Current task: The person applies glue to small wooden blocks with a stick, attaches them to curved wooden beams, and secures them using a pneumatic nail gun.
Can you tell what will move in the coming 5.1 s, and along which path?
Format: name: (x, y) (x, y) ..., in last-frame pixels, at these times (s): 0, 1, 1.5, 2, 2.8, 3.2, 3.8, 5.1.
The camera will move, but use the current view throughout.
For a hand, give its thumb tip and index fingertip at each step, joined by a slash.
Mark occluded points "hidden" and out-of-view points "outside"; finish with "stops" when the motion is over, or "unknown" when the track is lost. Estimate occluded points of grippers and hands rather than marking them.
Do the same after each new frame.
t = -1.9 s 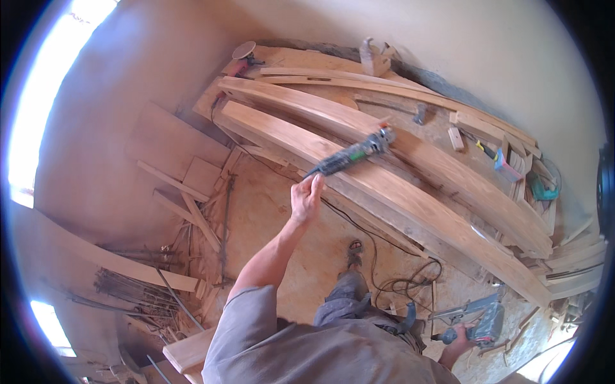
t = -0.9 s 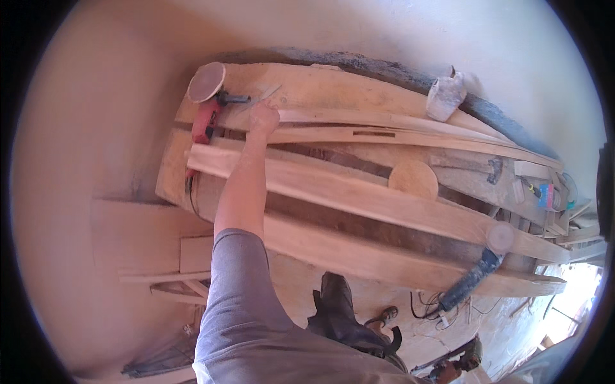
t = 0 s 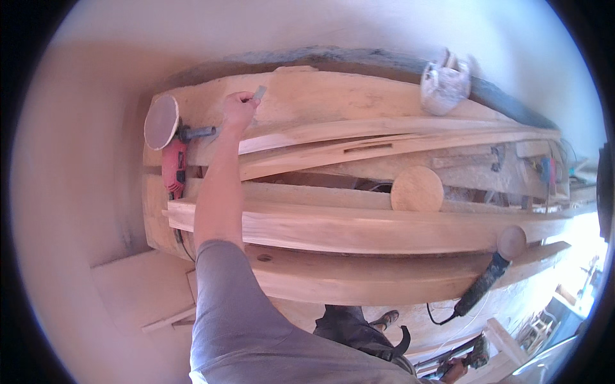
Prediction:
gray pneumatic nail gun: (468, 356) (493, 371) (498, 362) (503, 349) (516, 345) stops
left hand: (253, 110)/(252, 110) (504, 354)/(504, 352) (502, 345)/(502, 343) (506, 328)/(510, 322) (507, 335)/(509, 326) (513, 335)/(512, 334) stops
right hand: (459, 360)/(463, 361) (480, 375)/(481, 374) (487, 363)/(488, 362) (499, 350)/(498, 351) (508, 349)/(509, 348) stops

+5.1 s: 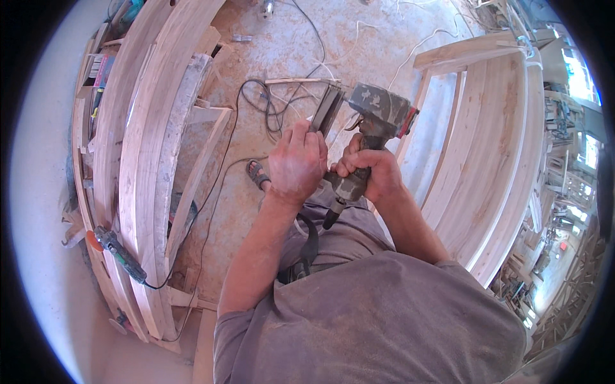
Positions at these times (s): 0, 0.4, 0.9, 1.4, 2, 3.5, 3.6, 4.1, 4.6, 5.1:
gray pneumatic nail gun: (373, 120) (371, 120) (370, 119) (384, 117) (332, 114) (135, 82) (132, 88) (129, 102) (128, 100) (128, 94)
left hand: (317, 137)/(312, 141) (317, 137)/(311, 141) (321, 139)/(314, 142) (273, 156)/(267, 149) (221, 156)/(236, 139) (153, 93)/(156, 97) (156, 94)/(157, 97) (158, 98)/(159, 99) (157, 95)/(154, 95) (157, 94)/(153, 96)
right hand: (354, 158)/(355, 153) (353, 158)/(354, 151) (352, 156)/(354, 151) (372, 132)/(376, 136) (330, 142)/(334, 142) (127, 108)/(149, 101) (121, 110)/(147, 107) (112, 118)/(142, 124) (115, 114)/(138, 123) (114, 112)/(138, 112)

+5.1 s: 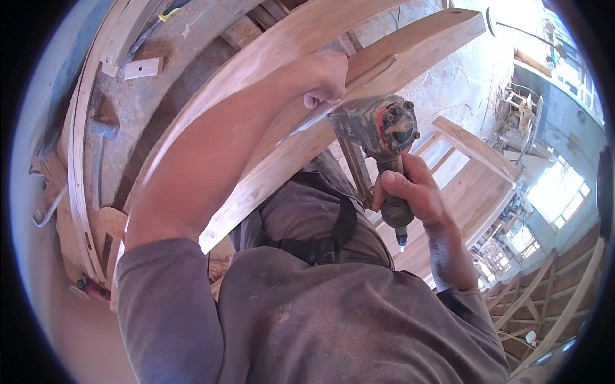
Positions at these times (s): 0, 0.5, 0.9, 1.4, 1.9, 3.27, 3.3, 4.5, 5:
gray pneumatic nail gun: (380, 137) (378, 135) (384, 132) (442, 114) (451, 89) (394, 94) (389, 93) (369, 74) (452, 105)
left hand: (329, 94)/(326, 94) (332, 97)/(326, 96) (337, 103)/(327, 99) (361, 109)/(363, 91) (357, 98)/(362, 80) (301, 119)/(305, 121) (302, 119)/(305, 120) (306, 118)/(309, 121) (340, 107)/(337, 94)
right hand: (382, 173)/(368, 162) (378, 170)/(367, 166) (387, 167)/(377, 164) (428, 142)/(431, 140) (446, 119)/(447, 114) (408, 144)/(402, 133) (404, 145)/(400, 134) (386, 130)/(393, 122) (451, 143)/(448, 134)

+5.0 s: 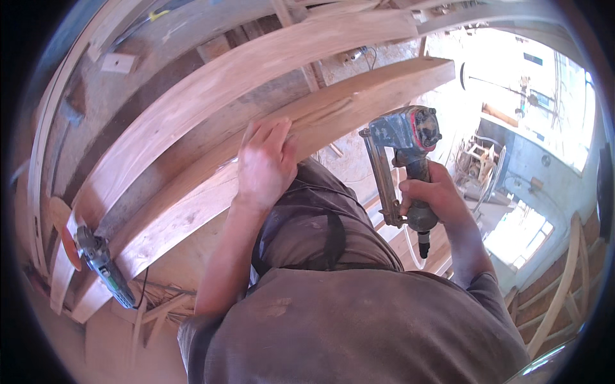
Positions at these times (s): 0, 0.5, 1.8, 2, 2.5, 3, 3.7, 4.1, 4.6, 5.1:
gray pneumatic nail gun: (406, 146) (396, 159) (357, 100) (335, 98) (321, 93) (335, 85) (329, 79) (360, 82) (348, 110) (288, 115)
left hand: (288, 139)/(287, 125) (309, 122)/(314, 112) (285, 170)/(283, 149) (288, 168)/(283, 157) (287, 170)/(280, 162) (287, 169)/(280, 164) (288, 173)/(281, 164) (264, 186)/(254, 175) (236, 196)/(222, 183) (226, 166)/(227, 169)
right hand: (400, 185)/(399, 176) (397, 192)/(396, 194) (376, 125)/(364, 146) (355, 121)/(350, 145) (338, 109)/(346, 134) (354, 95)/(356, 123) (349, 86)/(357, 117) (384, 95)/(380, 122) (374, 126)/(367, 146) (316, 126)/(319, 153)

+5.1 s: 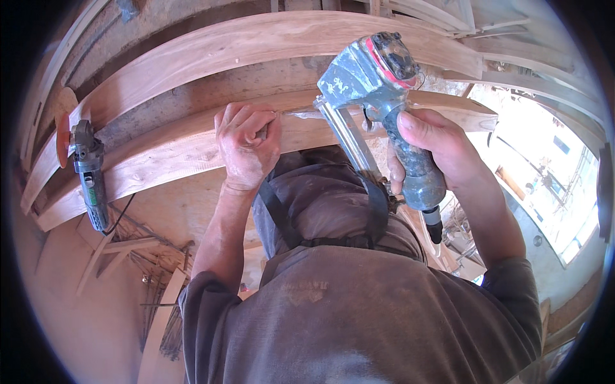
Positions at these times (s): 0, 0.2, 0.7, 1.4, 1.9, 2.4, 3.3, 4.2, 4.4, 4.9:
gray pneumatic nail gun: (377, 91) (369, 89) (363, 86) (398, 86) (437, 157) (441, 167) (418, 199) (464, 188) (502, 138) outside
left hand: (273, 117)/(274, 121) (274, 118)/(276, 123) (274, 117)/(274, 120) (279, 121)/(275, 121) (241, 151)/(227, 138) (317, 170)/(325, 147) (349, 132)/(355, 114) (308, 141)/(308, 118) (232, 167)/(200, 158) (115, 153)/(83, 163)
right hand: (402, 112)/(387, 139) (396, 113)/(377, 138) (385, 105)/(380, 140) (427, 110)/(402, 129) (437, 195)/(427, 181) (439, 214)/(427, 185) (402, 240)/(404, 217) (445, 211)/(454, 195) (488, 169)/(505, 146) (369, 1)/outside

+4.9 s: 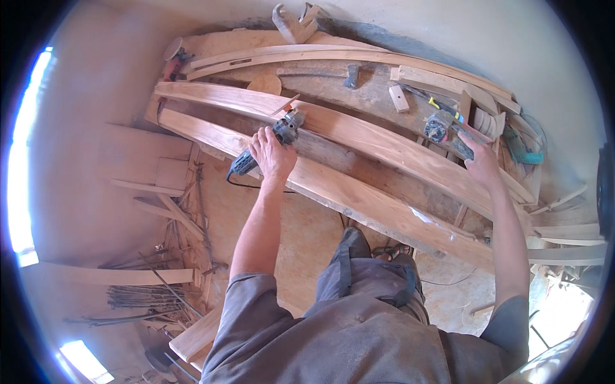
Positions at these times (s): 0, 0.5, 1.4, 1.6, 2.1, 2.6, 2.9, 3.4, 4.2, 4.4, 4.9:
gray pneumatic nail gun: (447, 132) (425, 127) stops
gray angle grinder with orange disc: (269, 142) (275, 125) (451, 306) (445, 301) (440, 259) (446, 257) (447, 256) (451, 259) (444, 257) (461, 269) (474, 296)
left hand: (291, 147)/(268, 127) (284, 145)/(278, 134) (454, 287)/(443, 300) (444, 276)/(446, 296) (435, 282)/(432, 281) (442, 280)/(440, 278) (444, 280)/(443, 279) (442, 281)/(442, 280) (442, 283)/(442, 280) (453, 292)/(449, 286) (457, 234)/(462, 226)
right hand: (473, 162)/(462, 134) (449, 148)/(451, 138) (422, 325)/(419, 309) (411, 321)/(415, 307) (402, 293)/(413, 281) (409, 291)/(420, 278) (412, 291)/(422, 280) (417, 294)/(425, 280) (412, 296)/(423, 281) (428, 301)/(435, 289) (438, 319)/(446, 309)

